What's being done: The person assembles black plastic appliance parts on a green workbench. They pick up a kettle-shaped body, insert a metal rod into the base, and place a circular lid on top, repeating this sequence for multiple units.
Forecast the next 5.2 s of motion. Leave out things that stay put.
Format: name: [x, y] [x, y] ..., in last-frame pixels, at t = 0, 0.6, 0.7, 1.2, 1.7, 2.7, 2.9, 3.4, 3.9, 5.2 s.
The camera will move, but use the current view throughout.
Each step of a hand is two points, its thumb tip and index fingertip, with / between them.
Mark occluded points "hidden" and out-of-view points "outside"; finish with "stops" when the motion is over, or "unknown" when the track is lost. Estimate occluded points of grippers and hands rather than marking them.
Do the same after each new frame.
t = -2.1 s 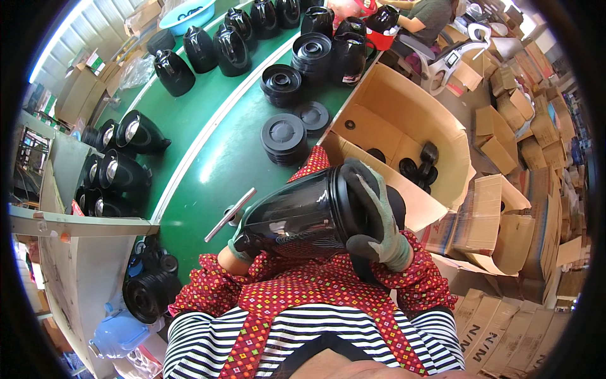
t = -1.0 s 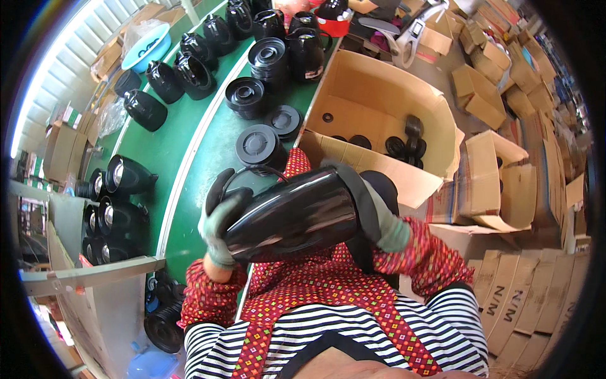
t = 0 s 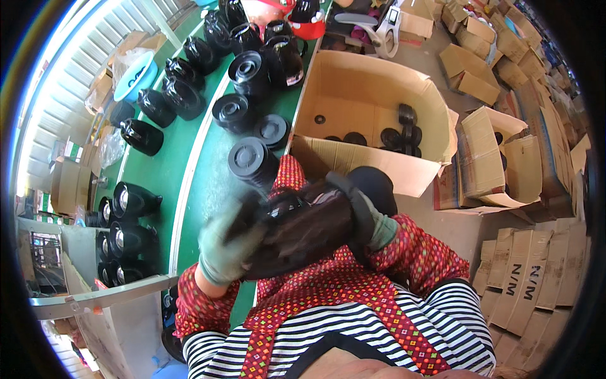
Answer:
glossy black kettle body: [297, 227] [292, 224] [274, 236] [288, 221] [270, 224] [316, 210] [349, 213] [319, 224] [324, 217] [332, 228]
metal T-handle wrench: [221, 250] [221, 250] [221, 250] [221, 250] [221, 250] [221, 250] [233, 238] [236, 212] [320, 168] [313, 177]
round black plastic base cap: [352, 214] [358, 218] [332, 218] [349, 205] hidden hidden [374, 177] [316, 206] [322, 217] [322, 195]
left hand: [264, 233]/[259, 213] [265, 222]/[260, 195] [260, 233]/[268, 210] [253, 217]/[249, 194] [264, 214]/[255, 163] [306, 267]/[286, 229] [259, 265]/[234, 232] [229, 243]/[220, 218] [305, 200]/[320, 147] [243, 185]/[279, 221]
right hand: [341, 179]/[310, 182] [353, 182]/[322, 181] [334, 259]/[318, 182] [342, 184]/[320, 172] [302, 250]/[272, 194] [371, 173]/[355, 166] [358, 170]/[361, 159] [327, 208]/[312, 199] [310, 168]/[299, 161] [325, 210]/[323, 182]

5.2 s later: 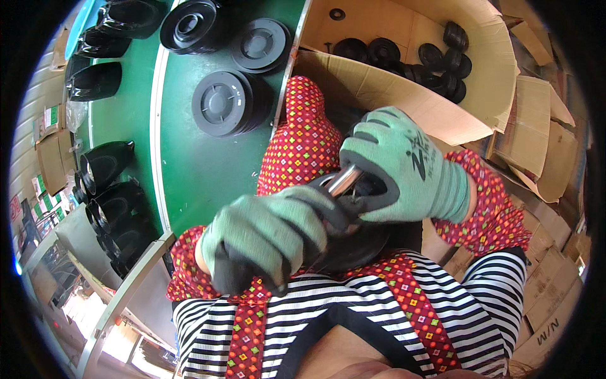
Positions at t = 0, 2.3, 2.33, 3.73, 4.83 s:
glossy black kettle body: [352, 248] [245, 137] [226, 131] [118, 62] [118, 62]
glossy black kettle body: [106, 164] [106, 164] [106, 164] [104, 163] [233, 226]
metal T-handle wrench: [336, 187] hidden hidden [215, 205] [215, 205]
left hand: [203, 292]/[276, 281] [234, 271]/[220, 253] [214, 268]/[208, 247] [128, 156]/[112, 158] [208, 200]/[223, 181]
right hand: [346, 211]/[350, 159] [238, 143]/[215, 119] [236, 141]/[217, 121] [230, 164]/[209, 129] [234, 196]/[227, 185]

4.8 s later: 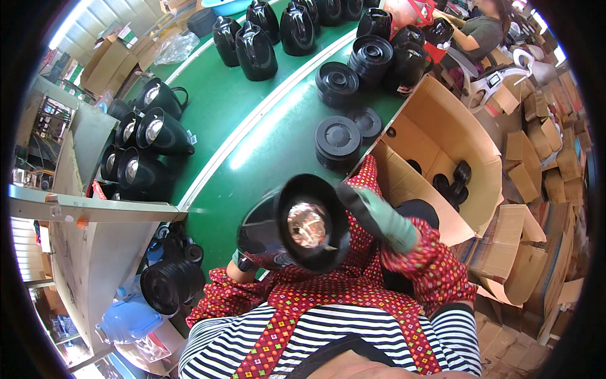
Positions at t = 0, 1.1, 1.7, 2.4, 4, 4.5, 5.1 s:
glossy black kettle body: [289, 226] [362, 239] [397, 255] [398, 247] [407, 235] [391, 253] [404, 233]
metal T-handle wrench: [276, 204] [276, 204] [276, 204] [276, 204] [276, 204] [277, 196] [422, 200]
round black plastic base cap: [338, 136] [411, 235] [428, 262] [423, 249] [456, 214] [391, 222] [397, 225]
left hand: [272, 197]/[293, 192] [329, 218]/[344, 198] [334, 219]/[331, 176] [346, 223]/[338, 165] [344, 246]/[351, 216] [264, 219]/[263, 192] [413, 216]/[438, 168]
right hand: [336, 190]/[323, 186] [398, 271]/[413, 197] [433, 277]/[435, 199] [441, 213]/[413, 190] [461, 207]/[443, 183] [391, 211]/[377, 203] [397, 188]/[391, 174]

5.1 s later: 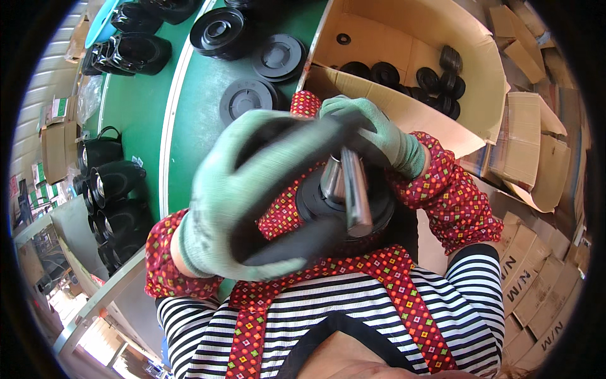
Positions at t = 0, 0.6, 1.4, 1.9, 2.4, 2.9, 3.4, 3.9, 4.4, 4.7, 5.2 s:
glossy black kettle body: [347, 220] [323, 214] [323, 214] [323, 214] [347, 235] [311, 144] [111, 100] [117, 80] [112, 86] stops
glossy black kettle body: [116, 184] [116, 184] [116, 184] [116, 184] [116, 184] [116, 184] [116, 184] [116, 184] [116, 173] [132, 169] [285, 187]
metal T-handle wrench: [348, 180] [339, 182] [345, 169] [346, 170] [251, 138] [225, 203] stops
round black plastic base cap: [345, 197] [330, 200] [356, 224] [344, 198] [347, 193] [339, 62] hidden hidden hidden hidden hidden
left hand: [321, 231]/[346, 127] [407, 262]/[429, 225] [332, 206]/[326, 135] [335, 165]/[351, 135] [238, 157]/[235, 145] [271, 236]/[223, 186] [116, 110]/[122, 107] [121, 89]/[107, 105] [128, 171]/[115, 178] [157, 196]/[137, 191] [197, 221]/[157, 184]
right hand: [326, 145]/[308, 131] [325, 177]/[308, 165] [343, 198]/[341, 148] [371, 195]/[364, 134] [359, 237]/[359, 172] [369, 81]/[345, 66] [299, 120]/[298, 96] [310, 122]/[305, 106] [293, 123]/[287, 103] [219, 161]/[210, 100] [348, 182]/[320, 151]

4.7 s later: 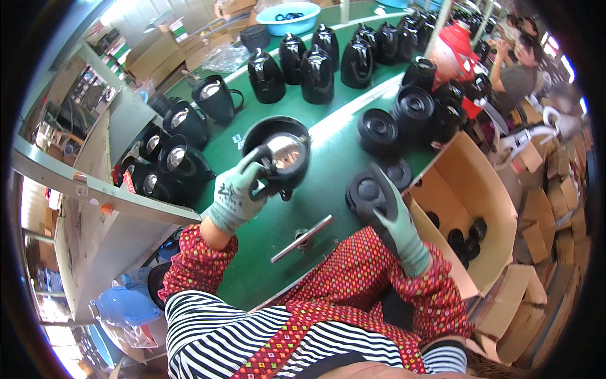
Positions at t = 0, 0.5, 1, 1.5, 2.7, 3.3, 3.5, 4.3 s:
glossy black kettle body: [276, 155] [376, 253] [313, 246] [320, 245] [385, 274] [372, 276] [376, 268] [363, 278]
round black plastic base cap: [367, 191] [367, 191] [367, 191] [381, 197] [436, 285] [433, 294] [432, 279] [421, 296]
left hand: [268, 191]/[263, 173] [304, 235]/[294, 186] [311, 262]/[319, 232] [314, 260]/[325, 238] [357, 263]/[357, 231] [353, 272]/[356, 241] [350, 258]/[348, 230] [338, 270]/[341, 241]
right hand: [356, 211]/[370, 172] [419, 266]/[404, 245] [358, 219]/[361, 194] [367, 217]/[384, 176] [440, 272]/[434, 240] [406, 320]/[442, 253] [448, 284]/[434, 242] [408, 305]/[422, 258]

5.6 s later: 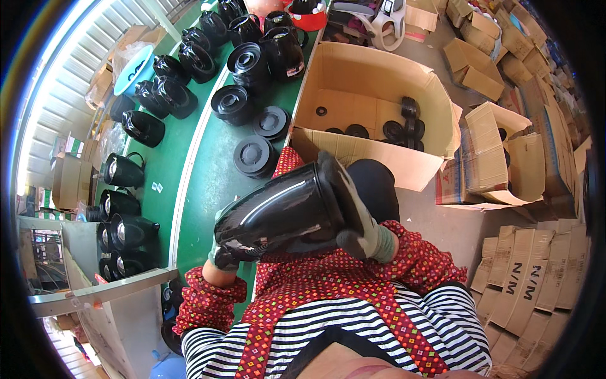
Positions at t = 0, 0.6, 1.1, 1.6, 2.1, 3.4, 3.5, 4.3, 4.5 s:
glossy black kettle body: [275, 215] [278, 229] [297, 210] [336, 195] [311, 195] [319, 198] stops
metal T-handle wrench: [225, 225] [225, 225] [225, 225] [225, 225] [225, 225] [285, 172] [292, 165] [319, 162] [315, 172]
round black plastic base cap: [333, 201] [334, 216] [367, 188] hidden hidden [316, 184] [317, 181] [312, 176] [308, 184]
left hand: [254, 220]/[245, 191] [269, 214]/[284, 197] [254, 207]/[263, 193] [311, 244]/[290, 200] [321, 244]/[286, 200] [270, 192]/[267, 152] [277, 185]/[274, 143] [368, 216]/[379, 185] [360, 222]/[365, 200]
right hand: [347, 216]/[330, 157] [328, 260]/[311, 187] [364, 168]/[339, 154] [360, 161]/[341, 159] [364, 145]/[337, 148] [294, 162]/[278, 146] [296, 161]/[284, 147] [319, 161]/[303, 175] [311, 179]/[302, 179]

